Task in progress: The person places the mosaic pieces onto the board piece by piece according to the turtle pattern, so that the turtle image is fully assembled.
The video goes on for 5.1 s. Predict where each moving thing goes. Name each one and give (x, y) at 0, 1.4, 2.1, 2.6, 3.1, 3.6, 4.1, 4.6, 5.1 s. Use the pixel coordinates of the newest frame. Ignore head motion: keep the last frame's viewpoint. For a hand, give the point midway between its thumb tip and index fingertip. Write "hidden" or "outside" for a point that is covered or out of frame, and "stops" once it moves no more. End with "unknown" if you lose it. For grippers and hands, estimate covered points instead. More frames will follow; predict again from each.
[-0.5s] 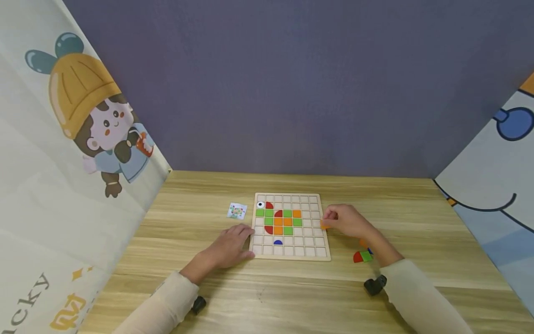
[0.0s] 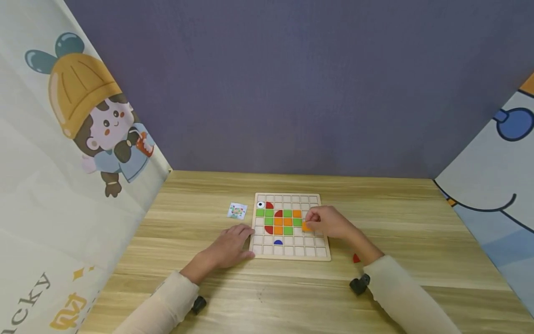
orange square tile: (307, 228) (294, 232) stops
red quarter-circle tile: (355, 259) (355, 259) (355, 259) (355, 259) (353, 259) (352, 258) (351, 258) (342, 240) (327, 227)
right hand: (310, 226) (311, 229) (334, 237) (348, 253) (354, 263) (355, 262) (354, 263) (347, 244) (330, 227)

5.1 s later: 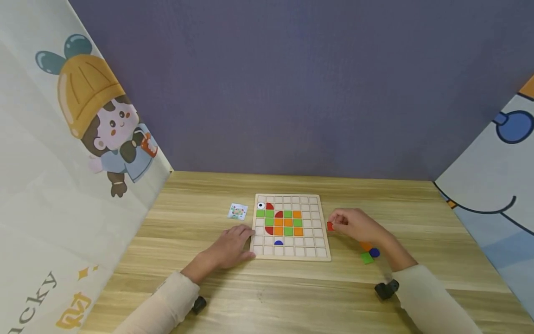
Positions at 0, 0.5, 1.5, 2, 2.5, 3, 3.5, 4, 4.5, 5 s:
red quarter-circle tile: (330, 226) (314, 215) (305, 215) stops
orange square tile: (366, 246) (366, 246) (366, 246) (366, 246) (366, 246) (366, 246) (363, 243) (362, 243) (360, 241) (355, 236)
right hand: (334, 226) (317, 215) (308, 215) (317, 211) (334, 217) (351, 231) (363, 244) (365, 246) (363, 242) (357, 234)

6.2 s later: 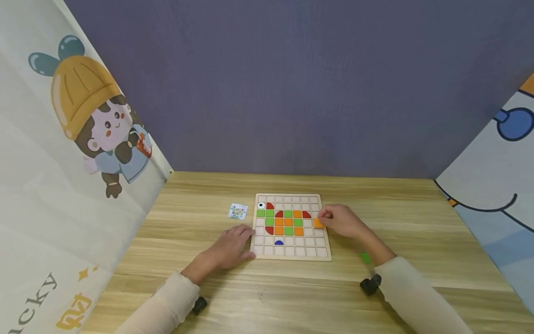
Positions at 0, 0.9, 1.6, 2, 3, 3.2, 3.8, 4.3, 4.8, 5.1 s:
orange square tile: (318, 224) (308, 223) (306, 218) stops
green square tile: (366, 258) (366, 258) (366, 258) (366, 258) (366, 258) (365, 249) (364, 249) (361, 244) (349, 237) (341, 233)
right hand: (322, 222) (312, 222) (325, 223) (338, 224) (363, 248) (369, 253) (371, 254) (365, 247) (353, 237) (346, 233)

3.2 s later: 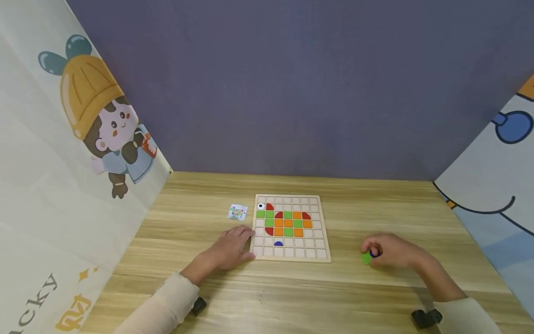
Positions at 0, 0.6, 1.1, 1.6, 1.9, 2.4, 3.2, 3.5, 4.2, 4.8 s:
green square tile: (367, 258) (367, 257) (363, 253) (351, 244) (344, 241) (328, 234) (310, 232) stops
right hand: (371, 261) (374, 263) (368, 255) (356, 245) (349, 241) (333, 234) (315, 231) (314, 233) (326, 231) (354, 239)

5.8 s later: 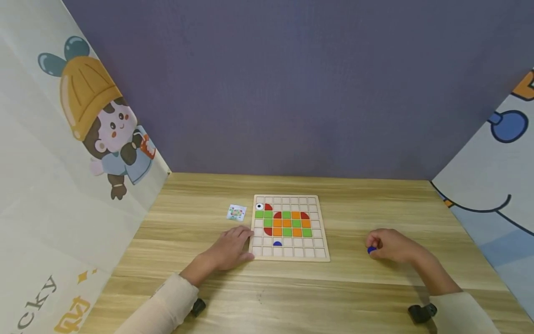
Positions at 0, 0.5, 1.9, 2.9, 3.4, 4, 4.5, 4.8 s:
blue semicircle tile: (371, 249) (370, 247) (378, 244) (355, 233) (336, 232) (317, 239) (310, 242) (308, 243)
right hand: (373, 256) (374, 254) (383, 250) (359, 238) (339, 237) (319, 244) (314, 247) (311, 248)

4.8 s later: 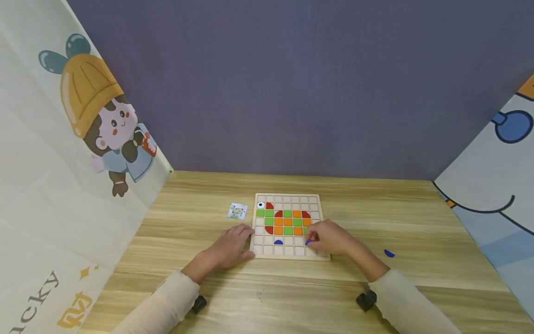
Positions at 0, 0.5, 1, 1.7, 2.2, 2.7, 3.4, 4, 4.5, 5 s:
blue semicircle tile: (390, 253) (390, 253) (390, 253) (390, 253) (390, 253) (390, 253) (388, 252) (385, 249) (383, 244) (380, 240)
right hand: (311, 247) (310, 244) (318, 238) (348, 234) (371, 243) (388, 252) (395, 256) (391, 254) (385, 250) (381, 246)

